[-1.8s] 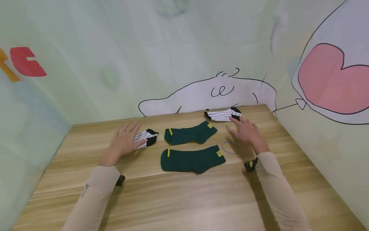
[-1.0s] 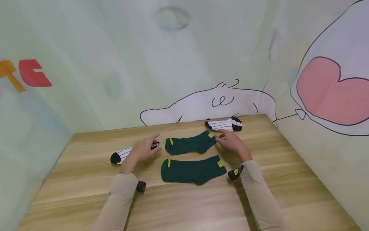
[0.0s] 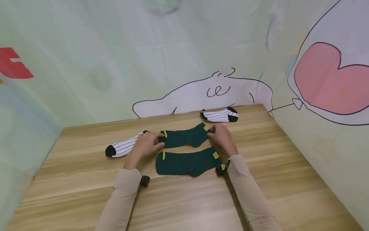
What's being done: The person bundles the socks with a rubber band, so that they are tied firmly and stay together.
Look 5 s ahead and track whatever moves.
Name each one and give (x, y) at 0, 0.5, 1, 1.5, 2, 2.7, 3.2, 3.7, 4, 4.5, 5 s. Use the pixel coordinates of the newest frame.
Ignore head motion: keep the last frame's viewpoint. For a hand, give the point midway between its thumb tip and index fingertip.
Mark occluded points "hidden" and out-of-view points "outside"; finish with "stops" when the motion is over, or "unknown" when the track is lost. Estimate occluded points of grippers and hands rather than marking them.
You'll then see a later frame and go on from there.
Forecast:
dark green sock with yellow marks: (185, 137) (185, 138) (185, 138) (185, 139) (186, 146) (187, 152) (188, 155) (188, 158) stops
left hand: (158, 139) (156, 138) (155, 135) (153, 137) (152, 140) (152, 147) (152, 150) (152, 153) stops
right hand: (202, 132) (203, 132) (203, 131) (205, 131) (208, 138) (210, 146) (212, 150) (212, 153) stops

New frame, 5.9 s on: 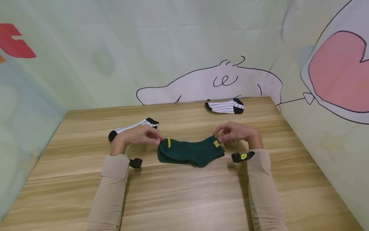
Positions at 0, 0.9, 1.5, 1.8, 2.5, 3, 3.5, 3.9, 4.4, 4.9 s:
left hand: (155, 141) (149, 136) (144, 134) (143, 133) (138, 131) (131, 129) (125, 129) (121, 127) (117, 127) (115, 131)
right hand: (209, 137) (205, 129) (194, 125) (189, 123) (180, 119) (171, 118) (163, 119) (156, 119) (151, 120) (148, 124)

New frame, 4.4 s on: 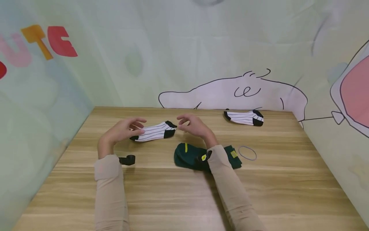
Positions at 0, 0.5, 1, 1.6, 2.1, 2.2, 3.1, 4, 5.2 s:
white striped sock with black toe and heel: (153, 132) (153, 132) (152, 132) (153, 133) (154, 134) (154, 134) (157, 132) (158, 134) (165, 129)
left hand: (140, 126) (137, 130) (133, 133) (132, 137) (131, 136) (131, 135) (134, 130) (134, 130) (137, 127)
right hand: (171, 123) (168, 127) (167, 127) (168, 130) (170, 131) (170, 130) (171, 122) (170, 131) (179, 125)

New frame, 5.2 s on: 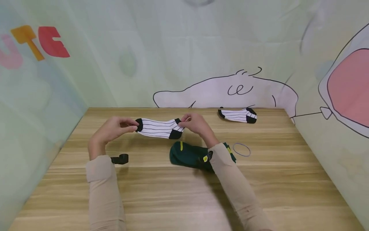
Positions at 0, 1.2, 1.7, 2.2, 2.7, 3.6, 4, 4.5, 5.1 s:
white striped sock with black toe and heel: (160, 128) (176, 131) (183, 132) (189, 135) (197, 138) (202, 147) (204, 149) (205, 151) (207, 151)
left hand: (132, 127) (147, 129) (154, 130) (159, 131) (166, 135) (173, 140) (175, 141) (176, 143) (177, 144)
right hand: (174, 124) (192, 127) (200, 130) (206, 134) (214, 137) (220, 149) (222, 151) (223, 153) (224, 147)

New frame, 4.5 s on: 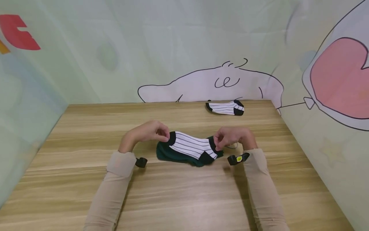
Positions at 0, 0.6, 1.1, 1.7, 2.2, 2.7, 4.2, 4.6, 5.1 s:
left hand: (162, 140) (163, 140) (166, 137) (175, 129) (185, 120) (191, 118) (205, 114) (205, 115) (203, 118)
right hand: (210, 147) (211, 142) (216, 128) (228, 118) (233, 113) (234, 109) (230, 114) (233, 113) (231, 116)

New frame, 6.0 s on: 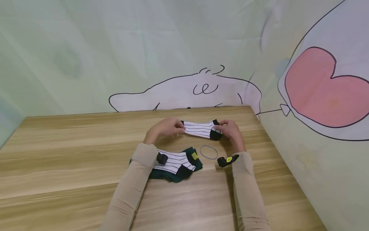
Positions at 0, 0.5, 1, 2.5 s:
white striped sock with black toe and heel: (201, 130) (200, 129) (198, 126) (190, 125)
left hand: (178, 131) (176, 130) (173, 126) (165, 125)
right hand: (209, 126) (209, 126) (208, 123) (205, 120)

